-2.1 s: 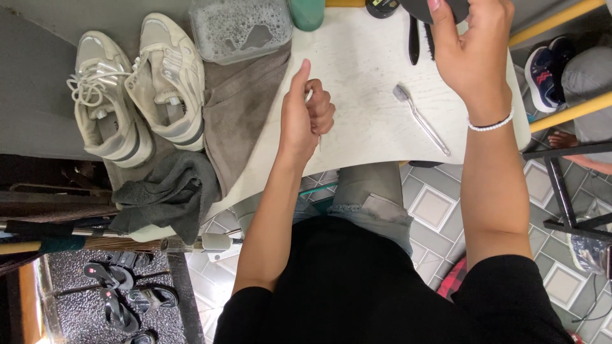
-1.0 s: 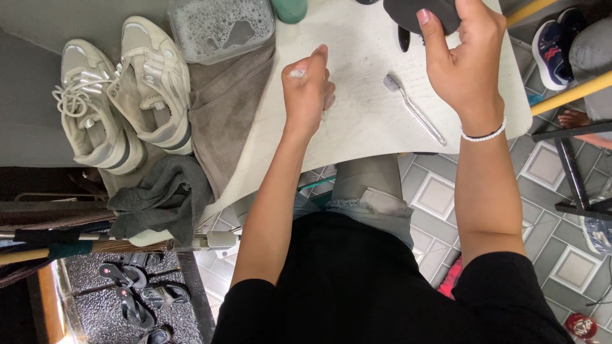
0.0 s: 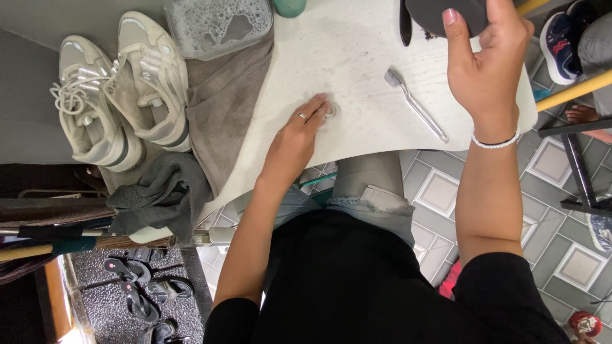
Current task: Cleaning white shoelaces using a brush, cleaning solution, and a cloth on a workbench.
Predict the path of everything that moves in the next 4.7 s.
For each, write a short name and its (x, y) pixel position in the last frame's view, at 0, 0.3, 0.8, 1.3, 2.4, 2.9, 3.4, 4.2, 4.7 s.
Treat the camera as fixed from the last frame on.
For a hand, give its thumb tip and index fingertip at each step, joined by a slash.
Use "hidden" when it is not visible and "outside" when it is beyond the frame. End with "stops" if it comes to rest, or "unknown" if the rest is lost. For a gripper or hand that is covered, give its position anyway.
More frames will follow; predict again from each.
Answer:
white shoelace: (329, 109) (304, 88) (309, 77) (314, 67) (314, 48) (349, 71) (343, 76) (312, 61) (301, 51)
round black sponge pad: (447, 11) (448, 13) (451, 17) (451, 19) (443, 29) (446, 34) (454, 33) (453, 40) (436, 56)
left hand: (304, 126)/(325, 106) (298, 85)/(302, 76) (300, 35)/(303, 90) (332, 38)/(339, 74) (314, 29)/(312, 60) (341, 45)/(345, 62) (321, 93)/(345, 63) (304, 32)/(310, 65) (315, 23)/(323, 36)
right hand: (453, 8)/outside (453, 9)/outside (453, 13)/outside (453, 17)/(460, 2) (446, 31)/(450, 17) (448, 36)/(453, 21) (458, 36)/(466, 19) (458, 43)/(463, 26) (442, 59)/(445, 44)

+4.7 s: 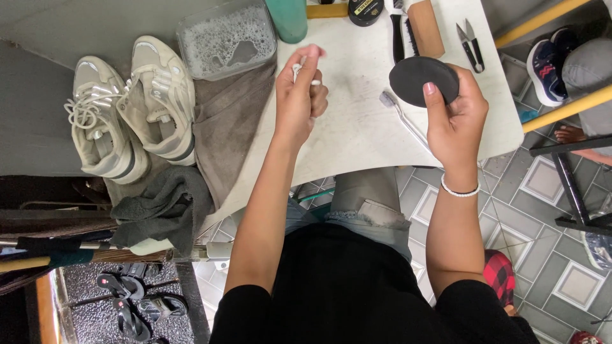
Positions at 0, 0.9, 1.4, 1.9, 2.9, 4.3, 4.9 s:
white shoelace: (302, 75) (313, 81) (304, 81) (277, 96) (305, 119) (267, 103) (301, 116)
round black sponge pad: (424, 81) (433, 80) (439, 33) outside stops
left hand: (315, 50)/(322, 61) (311, 68)/(295, 85) (305, 69)/(292, 96) (274, 76)/(277, 109) (318, 93)/(331, 117) (261, 83)/(268, 120) (316, 98)/(333, 95)

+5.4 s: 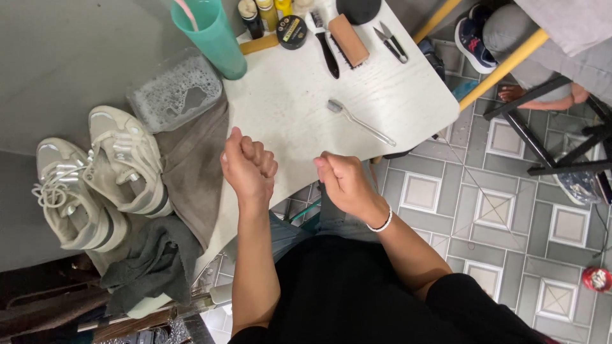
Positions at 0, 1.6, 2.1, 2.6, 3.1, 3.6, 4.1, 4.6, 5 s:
white shoelace: hidden (260, 160) (258, 141) (277, 130) (273, 121) (269, 112) (264, 102) (270, 99) (273, 104)
left hand: (237, 129)/(244, 164) (248, 136)/(260, 166) (225, 110)/(258, 147) (252, 87)/(266, 76) (315, 137)/(291, 83) (240, 134)/(251, 103) (232, 125)/(261, 123) (244, 117)/(251, 144) (233, 122)/(264, 105)
right hand: (321, 158)/(318, 176) (320, 26)/(315, 32) (287, 139)/(283, 135) (295, 145)/(289, 127) (304, 93)/(275, 94) (265, 70)/(293, 109) (237, 103)/(274, 106) (247, 102)/(280, 104) (240, 100)/(271, 126)

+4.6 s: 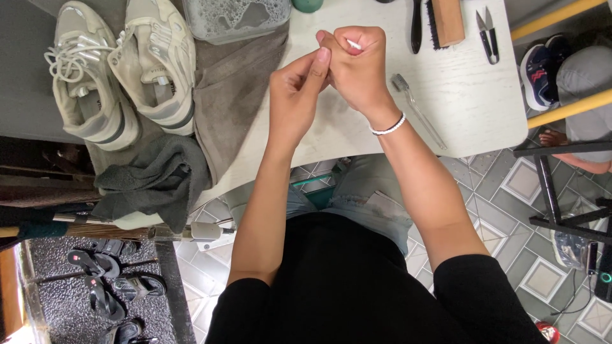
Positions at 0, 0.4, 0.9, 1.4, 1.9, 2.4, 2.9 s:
white shoelace: (353, 44) (356, 51) (334, 57) (363, 72) (357, 63) (352, 54) (347, 45)
left hand: (325, 52)/(316, 88) (303, 55)/(337, 51) (324, 57)/(347, 57) (357, 65)/(375, 41) (358, 69)/(331, 30) (316, 55)/(330, 85) (312, 52)/(328, 75)
right hand: (323, 38)/(363, 54) (321, 31)/(341, 76) (337, 56)/(325, 46) (371, 57)/(346, 40) (359, 37)/(352, 67) (319, 26)/(358, 60) (318, 32)/(355, 59)

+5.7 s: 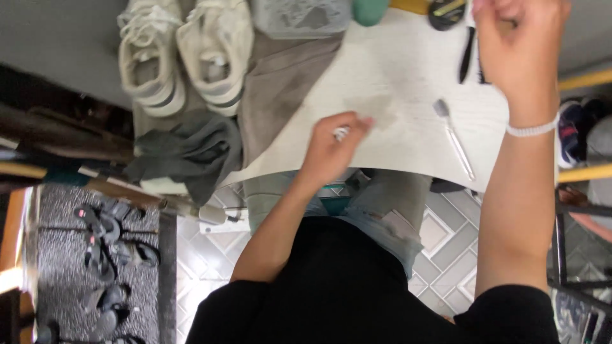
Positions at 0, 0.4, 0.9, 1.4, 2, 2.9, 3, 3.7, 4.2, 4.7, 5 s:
white shoelace: (340, 133) (302, 174) (258, 221) (255, 208) (219, 173) (290, 161) (292, 159) (274, 165) (271, 172) (284, 170) (284, 169)
round black sponge pad: (529, 23) (529, 23) (529, 23) (529, 23) (529, 23) (429, 50) (417, 53) (345, 102) (328, 133) (334, 139) (353, 147)
dark gray cloth: (187, 153) (187, 153) (172, 154) (173, 158) (185, 164) stops
left hand: (367, 121)/(353, 141) (337, 168)/(320, 181) (280, 206)/(271, 229) (274, 191)/(263, 222) (239, 156)/(232, 170) (311, 145)/(300, 168) (312, 142)/(299, 166) (278, 143)/(291, 168) (277, 148)/(289, 172) (291, 149)/(298, 175) (291, 148)/(298, 175)
right hand: (467, 11)/(451, 21) (257, 166)/(244, 166) (191, 183)/(178, 192) (179, 157)/(164, 142) (338, 49)/(335, 49) unknown

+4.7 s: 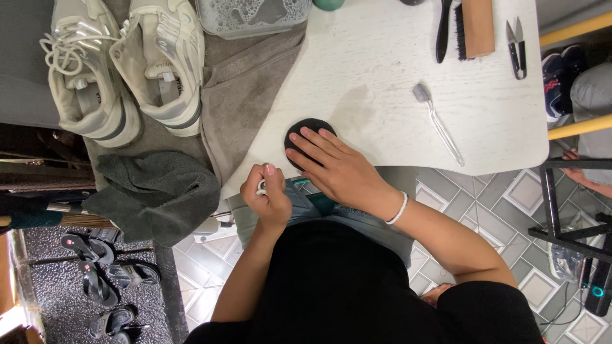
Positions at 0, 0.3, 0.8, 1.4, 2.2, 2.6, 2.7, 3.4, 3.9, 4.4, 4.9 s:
round black sponge pad: (311, 143) (333, 149) (380, 101) (332, 147) (326, 62) (342, 152) (370, 156) (369, 86) (341, 134) (399, 140) (326, 155)
right hand: (302, 170)/(285, 151) (328, 176)/(310, 160) (369, 123)/(359, 97) (324, 175)/(310, 150) (312, 92)/(302, 61) (330, 183)/(319, 159) (348, 185)/(345, 160) (362, 87)/(389, 51) (305, 153)/(300, 125) (378, 150)/(381, 120) (314, 177)/(301, 148)

